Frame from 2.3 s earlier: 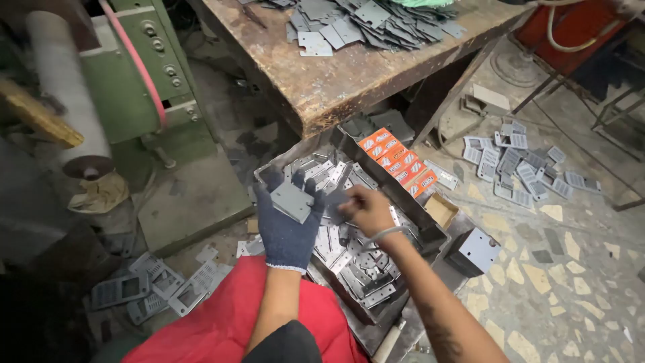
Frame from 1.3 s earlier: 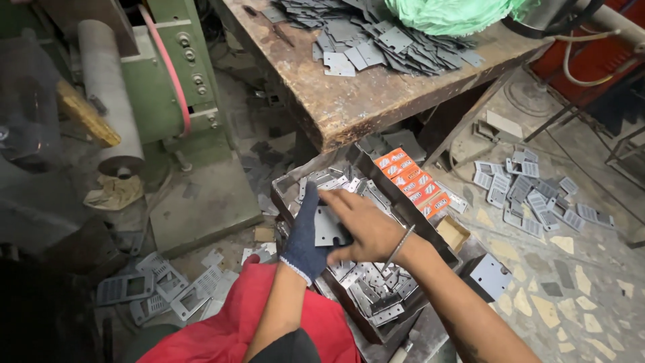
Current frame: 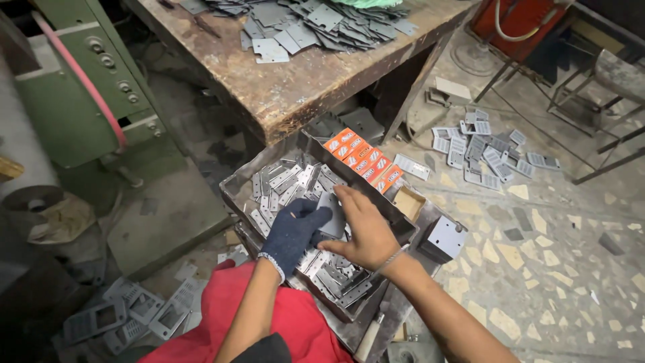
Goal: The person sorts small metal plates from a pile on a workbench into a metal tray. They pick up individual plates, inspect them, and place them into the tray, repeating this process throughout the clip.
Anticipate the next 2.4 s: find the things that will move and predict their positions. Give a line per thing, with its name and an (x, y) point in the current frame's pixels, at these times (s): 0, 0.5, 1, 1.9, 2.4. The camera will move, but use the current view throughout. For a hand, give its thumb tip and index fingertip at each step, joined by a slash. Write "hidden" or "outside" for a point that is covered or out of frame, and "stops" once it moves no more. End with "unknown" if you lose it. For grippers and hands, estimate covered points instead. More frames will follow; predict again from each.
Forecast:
stack of grey metal plates: (331, 215) (382, 206) (440, 225) (435, 228) (433, 227)
left hand: (326, 211)/(325, 211) (338, 226)/(330, 214) (334, 217)/(331, 213) stops
right hand: (321, 249)/(338, 186) (378, 231)/(393, 187) (438, 244)/(457, 201) (430, 244)/(429, 217) (426, 250)/(427, 204)

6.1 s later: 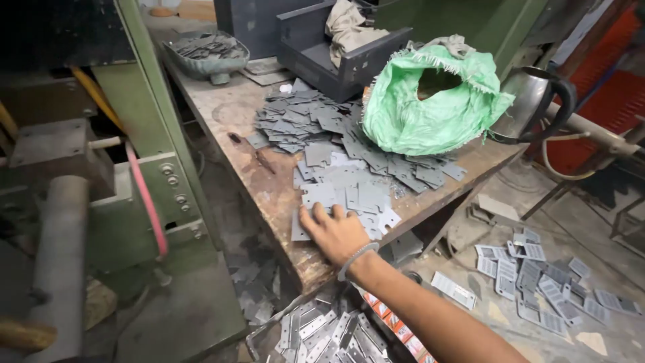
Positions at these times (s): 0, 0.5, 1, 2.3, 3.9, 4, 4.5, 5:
loose bunch of grey metal plates: (348, 200) (344, 210) (345, 225) outside outside stops
right hand: (321, 233)/(301, 208) (330, 215)/(323, 186) (333, 241)/(314, 217) outside outside outside outside unknown

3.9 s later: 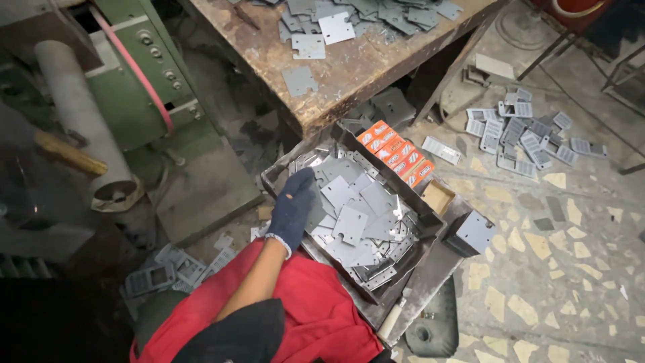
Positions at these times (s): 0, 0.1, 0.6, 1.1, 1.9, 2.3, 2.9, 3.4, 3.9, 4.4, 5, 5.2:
small stack of notched grey plates: hidden hidden hidden hidden (334, 218) (332, 209) (337, 229) (326, 220) (316, 216) (330, 216) (321, 217) (322, 219)
left hand: (309, 192)/(309, 174) (303, 191)/(304, 171) (328, 223)/(324, 175) (333, 183)/(330, 166) (321, 204)/(339, 197) (326, 208)/(328, 191) (344, 226)/(345, 221) (318, 199)/(323, 189) (302, 191)/(314, 186) (316, 196)/(329, 186) (319, 204)/(315, 187) (320, 203)/(316, 188)
right hand: (381, 257)/(401, 211) (393, 258)/(412, 212) (457, 248)/(467, 222) unknown

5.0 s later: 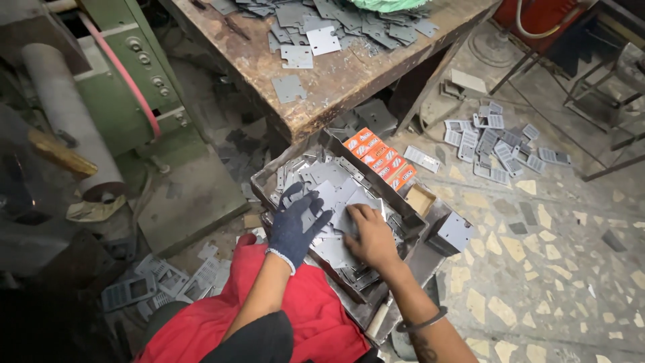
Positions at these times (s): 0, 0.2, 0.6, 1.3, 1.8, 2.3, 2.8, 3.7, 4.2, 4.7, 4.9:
grey metal plate with holes: (352, 218) (358, 210) (351, 211) (352, 198) hidden hidden hidden hidden hidden hidden hidden
grey metal plate with holes: hidden hidden hidden hidden hidden hidden hidden hidden (364, 225) (331, 206) hidden
left hand: (305, 203)/(300, 186) (306, 201)/(301, 187) (308, 201)/(305, 188) (296, 198)/(302, 188) (299, 190)/(319, 195) (296, 191)/(310, 193) (300, 192)/(310, 190) (304, 189)/(313, 188) (295, 188)/(300, 189) (290, 188)/(314, 187) (302, 196)/(308, 190)
right hand: (343, 241)/(349, 206) (358, 232)/(354, 218) (366, 212)/(366, 210) (369, 212)/(367, 203) (335, 214)/(330, 207) (333, 252)/(333, 241) (337, 262)/(345, 244) (331, 217)/(330, 209) (361, 226)/(380, 210) (339, 216)/(347, 209) (321, 231)/(319, 216)

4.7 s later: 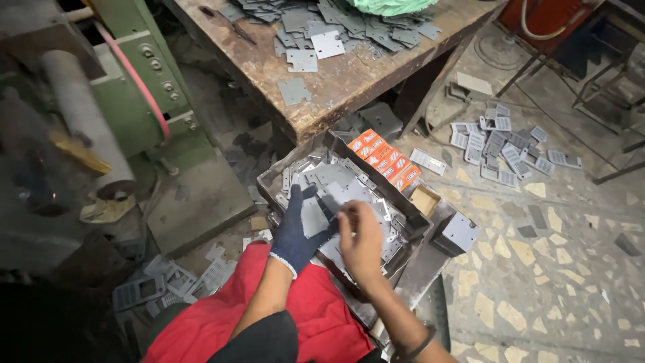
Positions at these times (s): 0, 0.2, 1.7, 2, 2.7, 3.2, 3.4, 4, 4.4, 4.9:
grey metal plate with holes: hidden hidden hidden hidden hidden (354, 216) (345, 199) hidden hidden hidden
grey metal plate with holes: hidden hidden hidden hidden hidden hidden hidden hidden (363, 218) (323, 223)
left hand: (294, 189)/(317, 189) (306, 197)/(312, 192) (292, 198)/(290, 190) (295, 193)/(306, 185) (295, 198)/(301, 189) (299, 199)/(304, 189) (320, 210)/(316, 194) (286, 191)/(309, 193) (295, 193)/(313, 193) (310, 202)/(323, 196)
right hand: (342, 217)/(350, 210) (324, 231)/(322, 216) (333, 205)/(351, 194) (352, 190)/(347, 184) (336, 224)/(344, 210) (363, 221)/(364, 217) (361, 196)/(362, 191) (350, 261)/(357, 231) (361, 232)/(371, 220) (338, 219)/(331, 219)

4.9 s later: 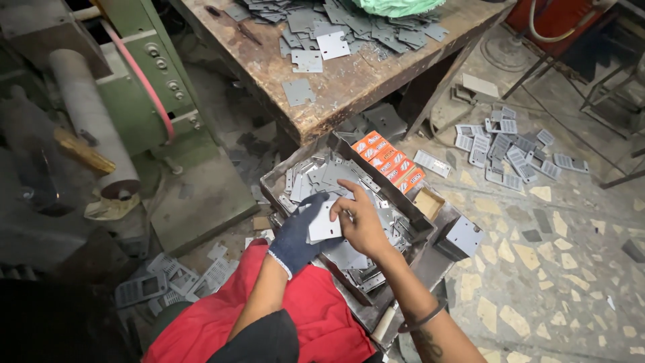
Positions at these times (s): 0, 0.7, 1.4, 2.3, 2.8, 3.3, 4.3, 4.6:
grey metal plate with holes: hidden (340, 253) (351, 223) hidden hidden hidden hidden hidden
grey metal plate with holes: hidden hidden hidden hidden hidden (374, 225) (375, 244) (364, 213)
left hand: (313, 201)/(326, 195) (312, 195)/(314, 190) (335, 232)/(320, 190) (303, 192)/(329, 192) (301, 190)/(319, 190) (296, 189)/(314, 191) (308, 197)/(316, 195) (309, 195)/(324, 189)
right hand: (340, 218)/(333, 218) (349, 275)/(331, 240) (361, 219)/(362, 209) (314, 256)/(321, 188) (350, 222)/(362, 189) (372, 242)/(390, 221) (372, 249)/(390, 226) (366, 204)/(375, 189)

